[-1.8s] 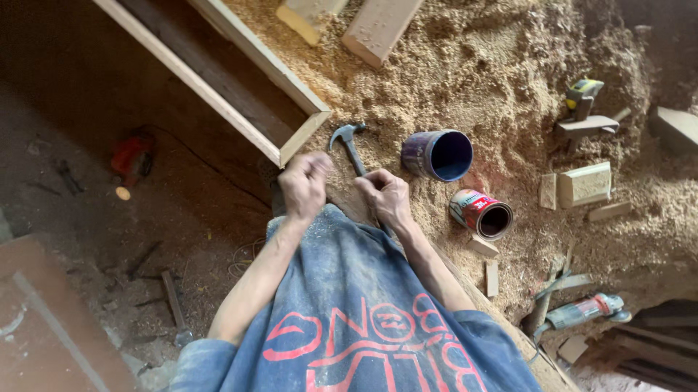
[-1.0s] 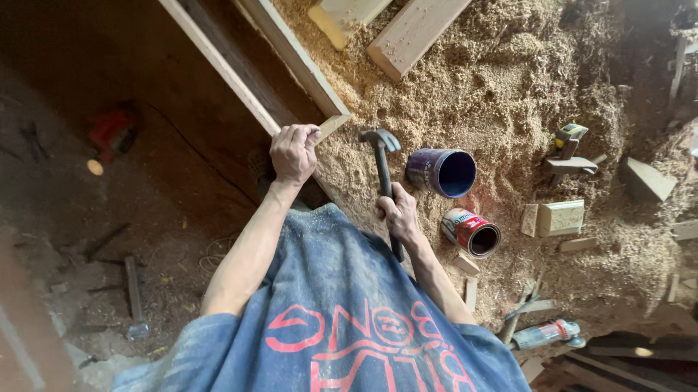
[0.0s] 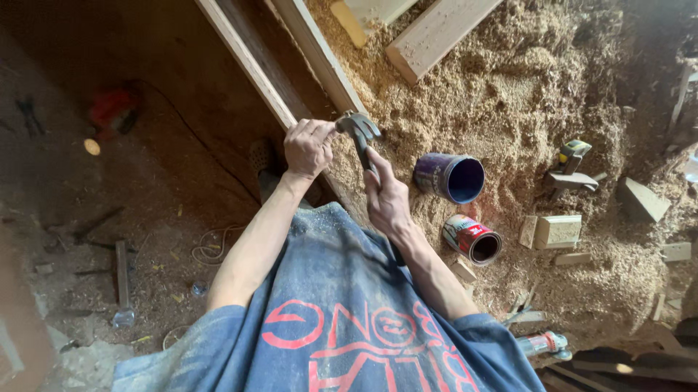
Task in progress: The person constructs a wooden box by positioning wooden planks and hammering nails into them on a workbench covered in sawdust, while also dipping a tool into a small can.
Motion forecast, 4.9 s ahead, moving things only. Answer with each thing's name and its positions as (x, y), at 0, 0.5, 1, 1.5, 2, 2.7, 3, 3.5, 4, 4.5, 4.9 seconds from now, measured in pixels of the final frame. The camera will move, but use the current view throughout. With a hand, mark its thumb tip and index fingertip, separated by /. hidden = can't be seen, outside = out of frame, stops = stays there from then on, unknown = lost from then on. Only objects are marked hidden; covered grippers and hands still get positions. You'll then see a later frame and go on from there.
claw hammer: (369, 168) (375, 168) (379, 170) (381, 166) (434, 153) (384, 170) (418, 168) (372, 175) (374, 168) (385, 159) (361, 162)
long wooden box frame: (270, 44) (269, 50) (268, 52) (272, 60) (279, 64) (266, 49) (276, 56) (272, 52) (268, 47) (263, 37) (259, 23)
left hand: (331, 126)/(332, 127) (339, 133)/(330, 127) (336, 141)/(323, 136) (331, 139)/(322, 141) (328, 141)/(322, 143) (331, 142)/(324, 136) (330, 132)/(324, 132) (332, 133)/(325, 136) (330, 133)/(321, 135) (323, 137)/(317, 128) (321, 131)/(317, 130)
right hand: (371, 175)/(374, 149) (375, 174)/(378, 150) (376, 176)/(381, 153) (381, 177)/(381, 161) (418, 180)/(429, 161) (384, 176)/(384, 165) (398, 180)/(400, 170) (376, 174)/(374, 170) (372, 174)/(376, 158) (374, 169)/(382, 154) (362, 174)/(365, 158)

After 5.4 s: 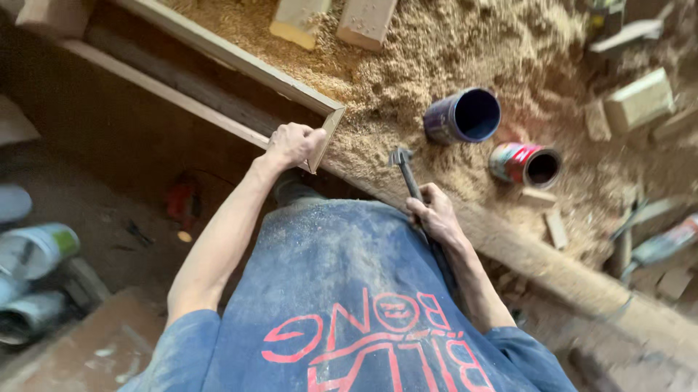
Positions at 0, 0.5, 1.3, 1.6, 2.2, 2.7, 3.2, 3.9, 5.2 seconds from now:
claw hammer: (416, 194) (321, 228) (269, 210) (279, 214) (303, 216) (301, 218) (309, 214) (315, 207) (312, 157)
long wooden box frame: (185, 78) (159, 64) (150, 52) (145, 52) (143, 46) (139, 43) (139, 44) (147, 50) (134, 20)
left hand: (323, 133)/(314, 135) (296, 139)/(303, 131) (257, 153)/(291, 130) (265, 149)/(291, 131) (261, 143)/(294, 137) (265, 147)/(292, 136) (267, 148)/(293, 133) (268, 152)/(294, 137) (268, 132)/(271, 132)
right hand: (406, 198)/(411, 195) (318, 232)/(319, 224) (271, 205)/(272, 201) (265, 212)/(277, 204) (292, 225)/(299, 211) (291, 224)/(301, 208) (302, 219)/(311, 202) (311, 217)/(319, 199) (313, 171)/(313, 164)

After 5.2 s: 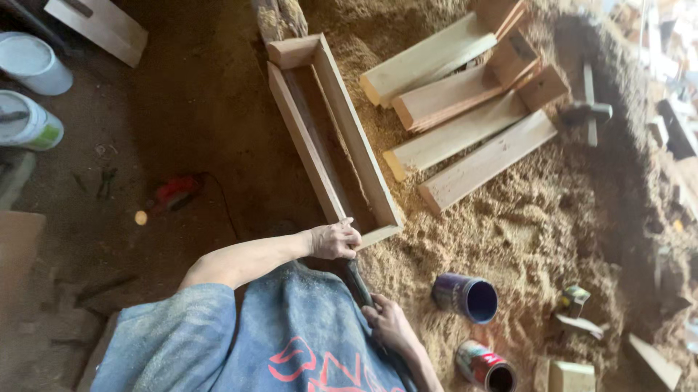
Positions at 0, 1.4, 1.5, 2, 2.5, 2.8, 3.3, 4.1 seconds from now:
claw hammer: (362, 292) (421, 290) stops
long wooden box frame: (329, 142) (339, 135) (338, 138) (332, 156) (332, 155) (327, 150) (326, 148) (426, 111)
left hand: (348, 255)/(350, 256) (374, 272)/(376, 270) (373, 267)/(376, 265) (316, 152)/(288, 147) (311, 141)/(299, 134) (297, 113)/(278, 120) (286, 71)/(278, 72) (464, 131)/(469, 90)
right hand: (365, 308)/(363, 300) (375, 283)/(379, 274) (375, 274)/(379, 267) (394, 196)/(396, 195) (378, 154)/(380, 162) (376, 152)/(378, 160) (374, 151)/(378, 158) (430, 191)/(426, 191)

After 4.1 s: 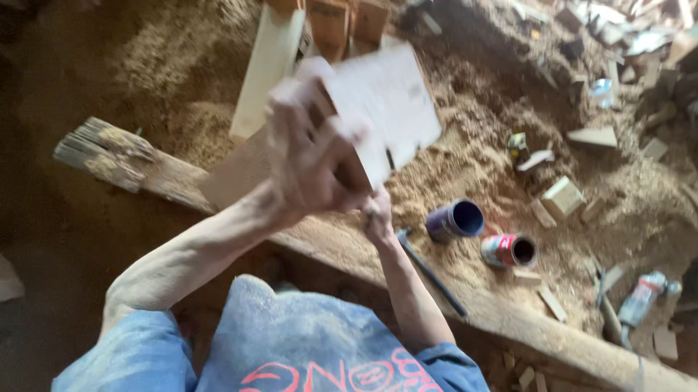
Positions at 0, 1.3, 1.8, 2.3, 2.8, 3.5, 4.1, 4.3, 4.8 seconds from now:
claw hammer: (425, 269) (425, 269) (425, 269) (425, 269) (425, 269) (425, 269) (414, 281) (402, 282) (413, 315)
long wooden box frame: (322, 142) (350, 212) (348, 214) (300, 208) (310, 197) (309, 198) (309, 198) (293, 202) (280, 219)
left hand: (368, 151)/(349, 122) (399, 282)/(438, 247) (347, 240)/(387, 215) (313, 232)/(349, 209) (366, 278)/(388, 239) (387, 291)/(380, 284) (389, 244)/(382, 245) (385, 238)/(380, 237) (375, 251)/(371, 250)
right hand: (367, 185)/(363, 186) (433, 258)/(445, 253) (447, 252)/(447, 255) (405, 241)/(409, 243) (410, 263)/(408, 264) (390, 296)/(395, 297) (413, 290)/(424, 280) (403, 291)/(408, 286) (409, 314)/(401, 306)

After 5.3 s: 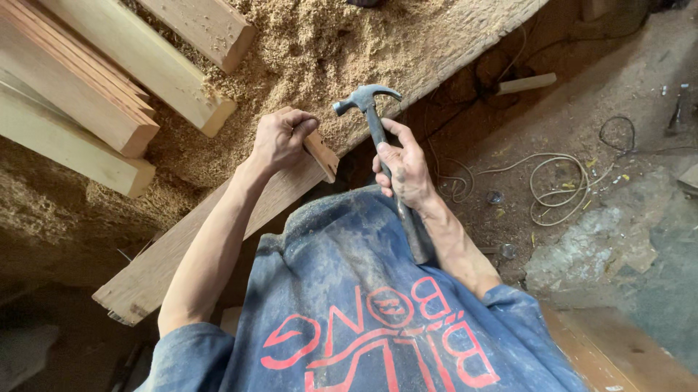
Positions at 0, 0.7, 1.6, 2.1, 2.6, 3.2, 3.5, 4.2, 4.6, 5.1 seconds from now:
claw hammer: (385, 156) (372, 170) (386, 158) (381, 161) (396, 162) (419, 139) (403, 151) (376, 172) (397, 167) (389, 168)
long wooden box frame: (213, 229) (208, 243) (200, 232) (194, 230) (195, 227) (190, 229) (192, 228) (195, 231) (204, 234) (203, 236)
left hand: (314, 124)/(314, 120) (320, 131)/(320, 127) (324, 128)/(316, 129) (324, 129)/(318, 131) (340, 196)/(298, 124) (331, 180)/(300, 121) (330, 182)/(298, 123) (329, 182)/(298, 124) (335, 156)/(306, 125) (326, 136)/(318, 138)
right hand: (379, 146)/(382, 123) (376, 149)/(377, 127) (379, 145)/(384, 119) (376, 154)/(378, 125) (390, 150)/(396, 125) (412, 125)/(421, 101) (401, 143)/(406, 116) (392, 148)/(401, 126) (390, 155)/(396, 131) (377, 166)/(386, 135)

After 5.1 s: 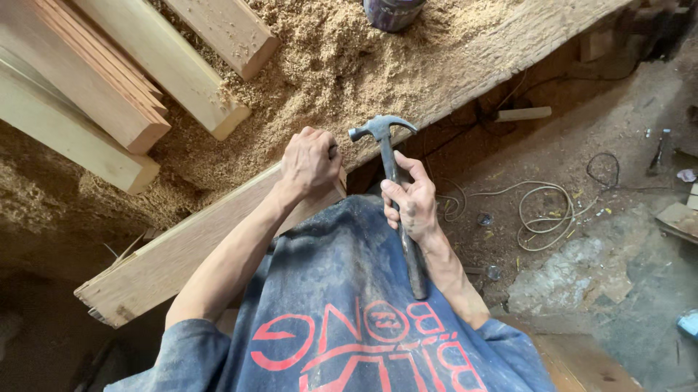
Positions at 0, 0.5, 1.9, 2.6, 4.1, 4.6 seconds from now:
claw hammer: (395, 188) (386, 196) (383, 202) (386, 191) (402, 246) (385, 248)
long wooden box frame: (207, 242) (212, 244) (210, 242) (204, 234) (225, 233) (223, 236)
left hand: (334, 151)/(326, 153) (327, 150)/(323, 153) (334, 156)/(315, 144) (335, 149)/(312, 154) (329, 148)/(315, 145) (328, 147)/(313, 145)
right hand: (383, 184)/(393, 155) (382, 187)/(384, 158) (373, 190)/(377, 166) (377, 183)/(382, 157) (397, 220)/(396, 210) (381, 223)/(381, 212)

